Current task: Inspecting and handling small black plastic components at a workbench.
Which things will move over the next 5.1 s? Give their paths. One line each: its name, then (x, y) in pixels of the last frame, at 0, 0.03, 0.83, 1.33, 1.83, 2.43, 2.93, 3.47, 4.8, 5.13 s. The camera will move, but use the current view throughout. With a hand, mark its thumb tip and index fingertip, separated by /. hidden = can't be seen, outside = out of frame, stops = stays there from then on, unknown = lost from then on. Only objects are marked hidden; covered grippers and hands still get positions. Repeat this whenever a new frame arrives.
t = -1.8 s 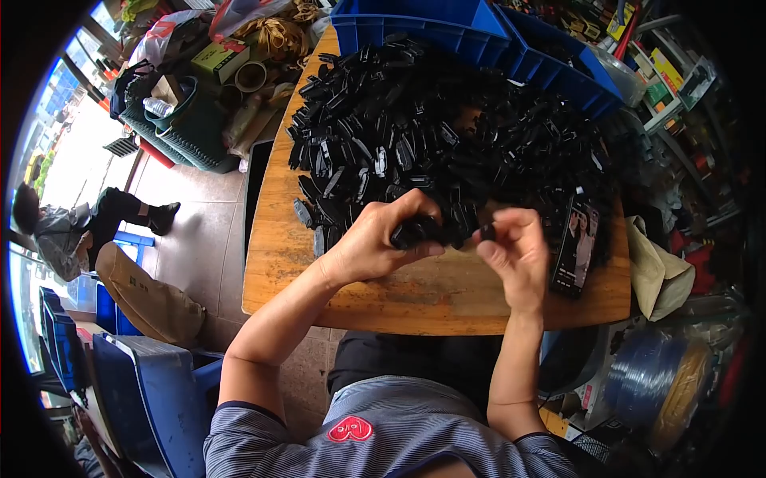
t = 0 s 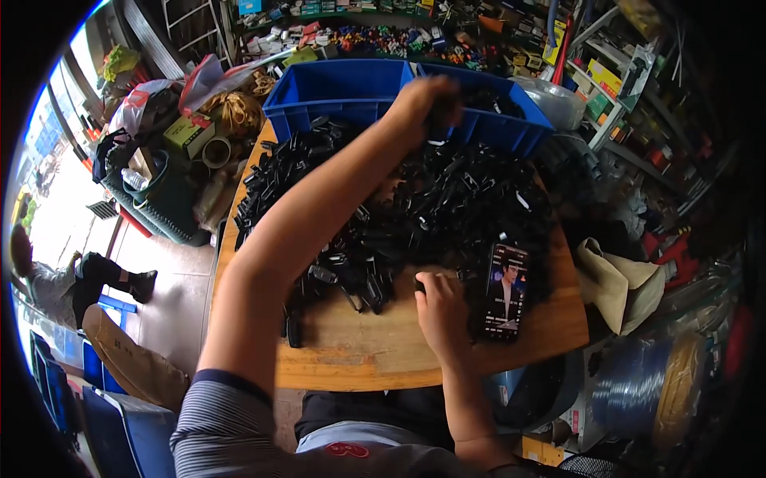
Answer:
bunch of black plastic clips: (443, 110) (456, 91) hidden hidden hidden hidden hidden hidden hidden hidden
black plastic frame piece: (420, 286) (418, 284) (401, 313) (364, 316) (370, 298) hidden hidden hidden hidden hidden
bunch of black plastic clips: hidden hidden hidden (327, 272) (358, 294) (361, 310) (316, 257) (361, 327) (343, 301) (343, 300)
left hand: (455, 95)/(459, 106) (464, 62)/(469, 76) (333, 282)/(332, 263) (339, 277)/(333, 272) (357, 308)/(366, 285) (364, 322)/(367, 297) (321, 266)/(327, 245) (358, 324)/(369, 308) (352, 310)/(361, 292) (362, 314)/(364, 285)
right hand: (424, 293)/(427, 277) (419, 294)/(420, 278) (391, 318)/(400, 308) (363, 322)/(367, 310) (376, 304)/(380, 292) (375, 307)/(372, 297) (433, 267)/(436, 250) (424, 277)/(428, 275) (382, 315)/(391, 304) (389, 299)/(392, 292)

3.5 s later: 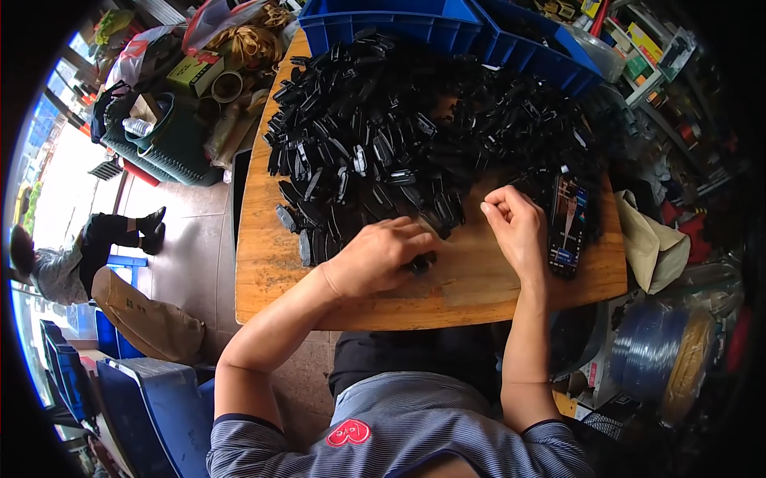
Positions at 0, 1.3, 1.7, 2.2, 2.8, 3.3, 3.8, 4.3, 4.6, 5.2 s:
bunch of black plastic clips: (420, 261) (403, 230) (406, 229) (410, 247) (360, 189) (373, 196) (389, 211) (399, 231) (404, 234) (407, 174)
black plastic frame piece: hidden (449, 237) (455, 222) hidden hidden hidden hidden hidden hidden hidden
black plastic frame piece: hidden hidden hidden hidden (454, 219) (443, 221) (447, 225) (444, 251) hidden hidden
left hand: (416, 257)/(431, 238) (414, 241)/(424, 219) (430, 245)/(430, 211) (427, 261)/(434, 233) (391, 201)/(392, 178) (398, 211)/(395, 200) (409, 230)/(409, 203) (418, 251)/(418, 220) (424, 254)/(421, 232) (425, 189)/(426, 178)
right hand: (486, 206)/(491, 204) (459, 246)/(465, 233) (469, 226)/(470, 219) (456, 246)/(460, 247) (455, 225)/(459, 203) (439, 227)/(446, 208) (445, 238)/(450, 216) (448, 234)/(448, 236) (435, 239)/(422, 229) (502, 197)/(501, 175)

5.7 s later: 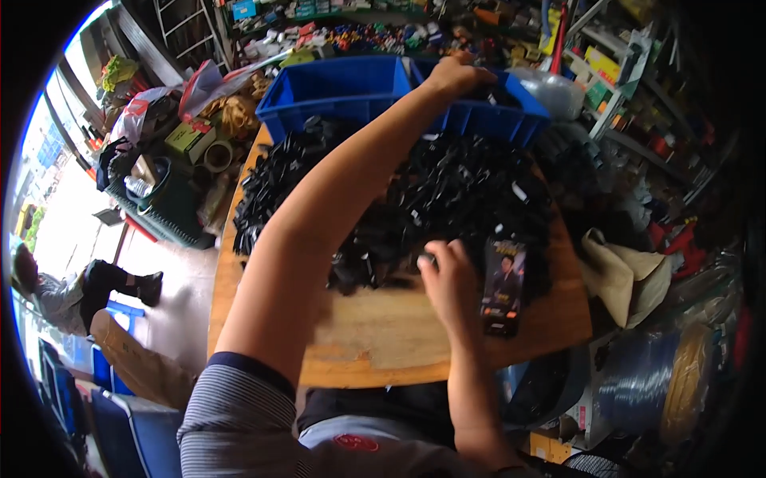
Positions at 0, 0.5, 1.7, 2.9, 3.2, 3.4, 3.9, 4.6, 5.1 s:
black plastic frame piece: (429, 257) (400, 291) (382, 298) hidden hidden hidden hidden hidden hidden
bunch of black plastic clips: hidden hidden (349, 281) (330, 300) (358, 309) (337, 279) (298, 287) (362, 332) (346, 310)
black plastic frame piece: hidden hidden hidden hidden hidden hidden hidden (371, 295) (389, 305)
left hand: (494, 79)/(478, 60) (325, 283)/(329, 271) (348, 296)/(355, 271) (334, 318)/(334, 291) (345, 310)/(372, 311) (329, 296)/(344, 292) (323, 280)/(318, 274) (373, 336)/(361, 312) (359, 319)/(351, 295)
right hand: (426, 258)/(432, 250) (391, 287)/(394, 287) (357, 299)/(365, 278) (351, 296)/(343, 287) (356, 319)/(365, 299) (400, 287)/(412, 270) (360, 309)/(362, 297) (391, 296)/(385, 288) (379, 320)/(393, 310)

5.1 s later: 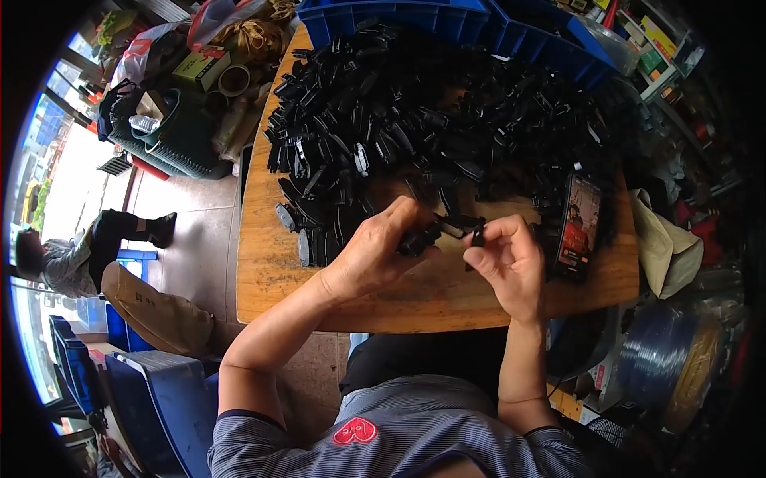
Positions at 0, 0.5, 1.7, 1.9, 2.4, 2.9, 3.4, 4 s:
bunch of black plastic clips: (418, 240) (429, 261) (357, 191) (420, 222) (397, 185) (431, 189) (420, 213) (429, 223)
black plastic frame piece: (476, 237) (463, 262) hidden hidden hidden hidden hidden hidden
black plastic frame piece: hidden hidden (431, 187) (500, 227) (506, 220) (504, 224) (465, 230) hidden
left hand: (433, 251)/(427, 223) (437, 280)/(422, 255) (390, 202)/(389, 173) (440, 234)/(444, 215) (404, 181)/(410, 165) (442, 202)/(448, 182) (442, 241)/(449, 211) (447, 247)/(455, 206)
right hand: (465, 254)/(479, 243) (477, 249)/(460, 234) (439, 201)/(444, 178) (510, 239)/(489, 217) (503, 230)/(504, 200) (508, 226)/(514, 215) (464, 240)/(471, 225) (481, 224)/(480, 220)

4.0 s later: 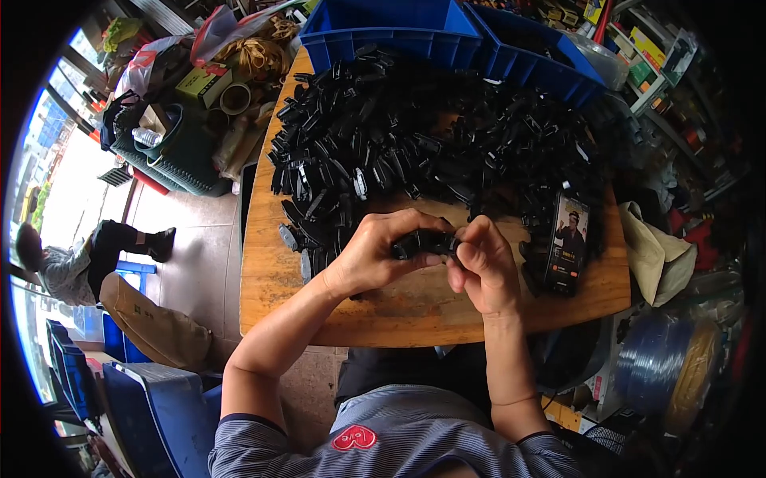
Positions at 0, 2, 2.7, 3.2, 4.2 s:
black plastic frame piece: hidden (487, 208) (481, 212) (457, 237) hidden
bunch of black plastic clips: hidden hidden (433, 232) (433, 235) (416, 207)
left hand: (438, 265)/(445, 227) (421, 212)/(436, 199) (432, 246)/(435, 214) (431, 251)/(432, 223) (413, 226)/(428, 221)
right hand: (469, 244)/(469, 240) (501, 201)/(487, 191) (482, 213)/(485, 182) (469, 237)/(460, 225) (457, 209)/(464, 193)

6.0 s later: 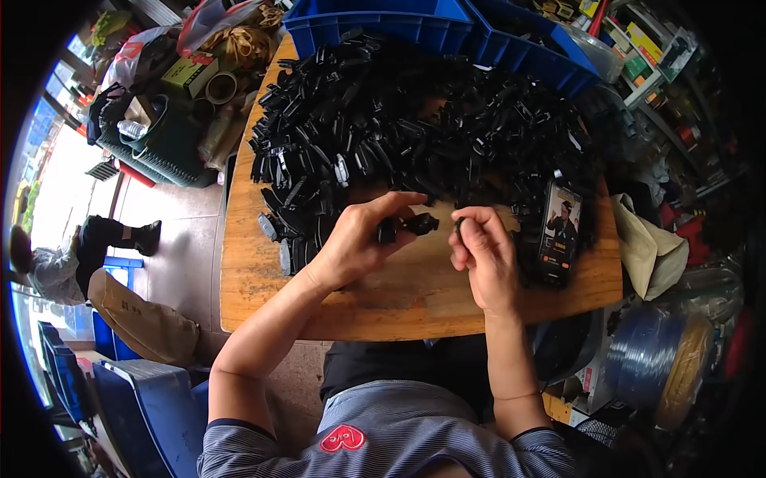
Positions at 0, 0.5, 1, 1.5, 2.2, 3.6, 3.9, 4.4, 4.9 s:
bunch of black plastic clips: (402, 227) (402, 244) (399, 258) (397, 246) (412, 226) (401, 233) (400, 244) (401, 215) outside
black plastic frame piece: (460, 229) (432, 233) hidden hidden hidden hidden hidden hidden hidden
black plastic frame piece: hidden hidden hidden hidden (472, 215) (450, 242) (449, 268) hidden hidden
black plastic frame piece: hidden hidden hidden hidden hidden (478, 207) (478, 207) (451, 221) (432, 231)
left hand: (406, 238)/(416, 202) (409, 253)/(403, 237) (417, 278)/(414, 248) (426, 269)/(420, 252) (402, 230)/(416, 213) (430, 255)/(432, 228) (423, 263)/(425, 238) (426, 232)/(423, 222) outside
right hand: (463, 225)/(452, 217) (444, 228)/(431, 222) (439, 246)/(433, 240) (412, 251)/(418, 233) (462, 221)/(469, 198) (463, 240)/(450, 223) (453, 249)/(438, 233) (472, 213)/(468, 197) (443, 239)/(449, 226)

